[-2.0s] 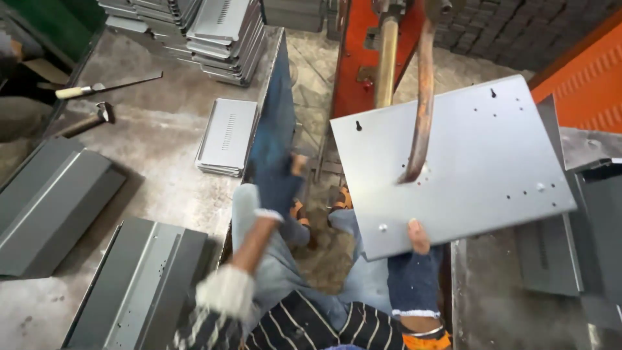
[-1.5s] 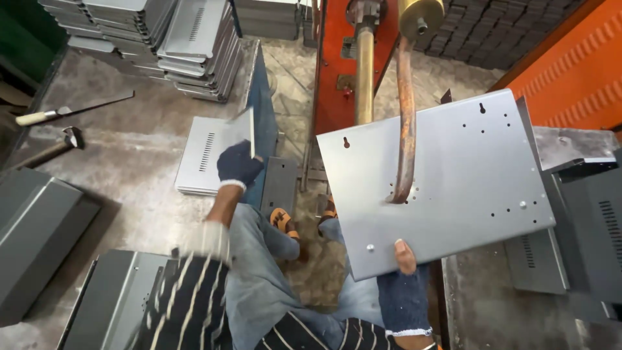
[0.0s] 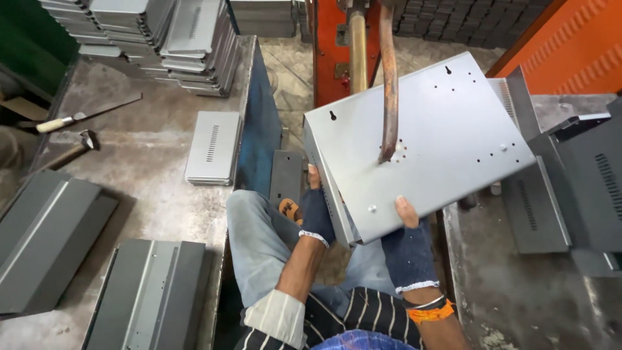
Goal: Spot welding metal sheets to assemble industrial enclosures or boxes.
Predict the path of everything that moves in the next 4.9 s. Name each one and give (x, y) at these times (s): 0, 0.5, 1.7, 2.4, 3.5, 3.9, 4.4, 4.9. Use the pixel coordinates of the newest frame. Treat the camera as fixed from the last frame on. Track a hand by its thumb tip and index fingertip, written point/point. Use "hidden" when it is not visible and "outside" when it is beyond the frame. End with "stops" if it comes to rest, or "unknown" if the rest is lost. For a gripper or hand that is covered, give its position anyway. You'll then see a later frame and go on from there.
grey sheet metal enclosure body: (418, 144) (417, 135) (427, 81) (431, 86) (432, 103) (432, 97) (430, 97) (386, 121)
small vented metal end panel: (328, 190) (329, 186) (343, 114) (343, 128) (411, 183) (415, 178) (415, 178) (409, 195)
wooden-handled ball-peen hammer: (495, 187) (495, 187) (495, 187) (495, 187) (495, 187) (495, 187) (495, 187) (501, 140)
left hand: (312, 167)/(334, 174) (329, 197)/(330, 174) (374, 173)/(331, 120) (377, 187)/(331, 133) (348, 154)/(354, 145) (348, 151)/(354, 144) (345, 152)/(350, 140) (344, 158)/(340, 145)
right hand: (389, 224)/(395, 202) (393, 217)/(400, 194) (413, 129)/(405, 127) (419, 142)/(415, 132) (476, 142)/(475, 120) (479, 140)/(479, 114) (484, 134)/(468, 117) (471, 147)/(474, 142)

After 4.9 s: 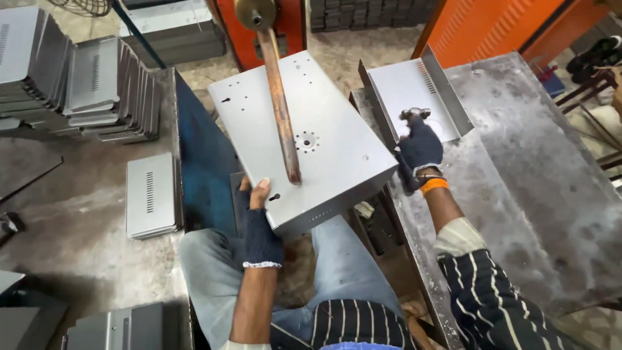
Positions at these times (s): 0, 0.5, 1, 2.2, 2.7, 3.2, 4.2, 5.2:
grey sheet metal enclosure body: (301, 138) (304, 136) (306, 141) (297, 141) (277, 133) (288, 138) (327, 111) (324, 105)
small vented metal end panel: (335, 207) (341, 201) (342, 204) (344, 199) (350, 179) (338, 197) (343, 199) (338, 189)
wooden-handled ball-peen hammer: (418, 126) (424, 135) (408, 221) (270, 290) (272, 245) (385, 209) hidden hidden
left hand: (267, 185)/(265, 171) (268, 184)/(264, 173) (264, 190)/(256, 180) (262, 187)/(258, 177) (261, 190)/(234, 181) (262, 190)/(244, 180) (308, 214)/(254, 163) (296, 190)/(248, 164)
right hand: (398, 136)/(401, 131) (418, 156)/(440, 141) (398, 205)/(398, 198) (300, 252)/(293, 223) (289, 240)/(299, 225) (373, 202)/(385, 195) (385, 122)/(368, 122) (381, 112)/(363, 114)

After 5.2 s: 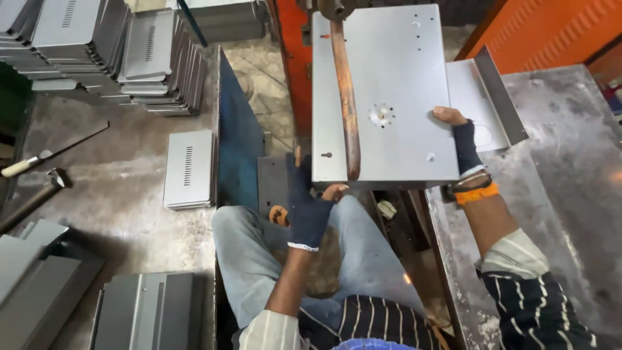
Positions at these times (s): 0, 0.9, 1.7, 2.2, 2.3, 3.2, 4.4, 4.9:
grey sheet metal enclosure body: (382, 97) (334, 105) (377, 143) (389, 166) (407, 144) (433, 135) (418, 131) (346, 239)
small vented metal end panel: (384, 185) (328, 188) (329, 180) (331, 186) (330, 177) (343, 182) (337, 184) (346, 231)
left hand: (341, 180)/(298, 149) (284, 182)/(265, 156) (324, 160)/(277, 152) (335, 149)/(321, 120) (338, 164)/(323, 127) (351, 184)/(335, 145) (306, 161)/(322, 143) (267, 208)/(283, 206)
right hand: (440, 111)/(418, 111) (384, 119)/(365, 115) (412, 150)/(414, 140) (363, 130)/(373, 137) (364, 123)/(381, 137) (372, 132)/(393, 143) (367, 141)/(382, 142) (413, 187)/(413, 195)

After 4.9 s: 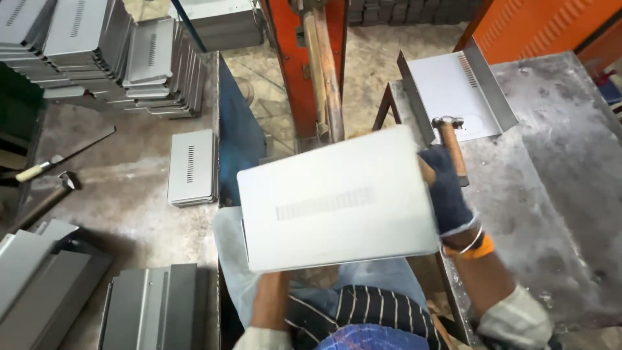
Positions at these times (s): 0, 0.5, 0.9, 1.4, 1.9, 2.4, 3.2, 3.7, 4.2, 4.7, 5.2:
grey sheet metal enclosure body: (335, 209) (259, 124) (255, 109) (257, 108) (258, 104) (264, 109) (268, 170) (512, 226) (578, 160) (536, 162) (536, 162)
small vented metal end panel: (335, 201) (352, 157) (345, 139) (348, 135) (349, 134) (354, 133) (364, 178) outside (490, 162) (496, 168) (496, 168)
grey sheet metal enclosure body: (153, 309) (153, 309) (153, 309) (153, 309) (153, 309) (153, 309) (153, 309) (153, 309) (153, 309) (145, 314) (154, 269)
left hand: (260, 183)/(276, 183) (326, 115)/(304, 126) (311, 92)/(295, 104) (311, 95)/(296, 105) (314, 96)/(302, 100) (319, 93)/(311, 91) (326, 138)/(309, 152) (576, 273)/(573, 218) (315, 197)/(313, 190) (181, 303)/(147, 316) (207, 259)/(180, 256)
right hand: (396, 153)/(397, 163) (351, 164)/(360, 112) (338, 150)/(355, 101) (337, 147)/(351, 103) (343, 135)/(351, 101) (363, 112)/(357, 99) (379, 146)/(371, 130) (546, 174)/(543, 192) (498, 149)/(509, 136) (285, 227)/(278, 209) (202, 251)/(168, 234)

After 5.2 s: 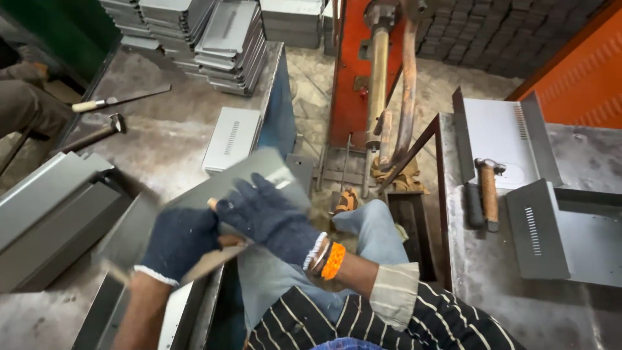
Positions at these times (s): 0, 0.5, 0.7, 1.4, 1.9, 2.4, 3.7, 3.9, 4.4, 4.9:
grey sheet metal enclosure body: (209, 224) (434, 99) (537, 124) (441, 139) (437, 131) (438, 145) (431, 133) (430, 125) (450, 83) (444, 80)
small vented metal end panel: (232, 139) (232, 139) (232, 139) (232, 139) (233, 128) (246, 129) (336, 174) (335, 166) (357, 118) (355, 107)
left hand: (238, 234)/(214, 224) (314, 184)/(245, 162) (439, 213)/(361, 160) (349, 176)/(359, 185) (253, 140)/(241, 129) (205, 136)/(231, 127) (326, 162)/(350, 162) (335, 171)/(346, 162) (389, 179)/(349, 124) (386, 168)/(350, 119)
right hand: (240, 224)/(216, 199) (400, 186)/(437, 148) (451, 219)/(458, 206) (395, 215)/(406, 198) (399, 247)/(417, 226) (396, 238)/(412, 220) (392, 216)/(404, 193) (393, 206)/(405, 189) (434, 137)/(422, 136) (431, 130)/(422, 127)

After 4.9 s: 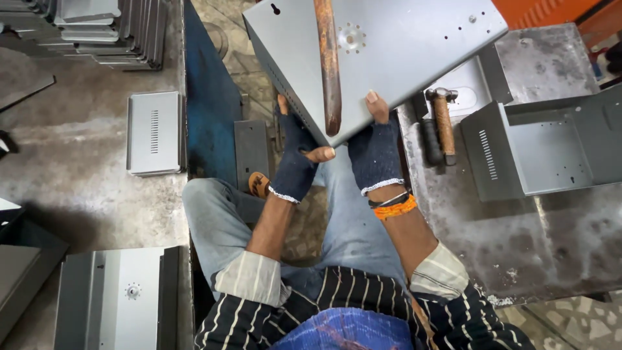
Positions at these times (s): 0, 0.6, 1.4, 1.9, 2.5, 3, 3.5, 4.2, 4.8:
grey sheet metal enclosure body: (374, 49) (377, 44) (385, 72) (385, 60) (389, 46) (388, 54) (351, 55) (311, 58) (372, 63)
small vented metal end panel: (280, 83) (284, 92) (368, 176) (376, 169) (388, 159) (392, 166) (356, 162) (310, 158) (371, 160)
left hand: (333, 152)/(280, 95) (337, 158)/(276, 102) (298, 142)/(298, 106) (298, 149)/(294, 119) (312, 146)/(308, 118) (308, 152)/(283, 123) (276, 158)/(278, 129) (229, 154)/(243, 158) (297, 151)/(271, 135)
right hand: (374, 100)/(364, 95) (376, 103)/(365, 96) (447, 104)/(432, 101) (451, 102)/(443, 102) (456, 75)/(425, 58) (454, 84)/(423, 70) (421, 93)/(400, 84) (379, 92)/(359, 89) (412, 112)/(394, 104)

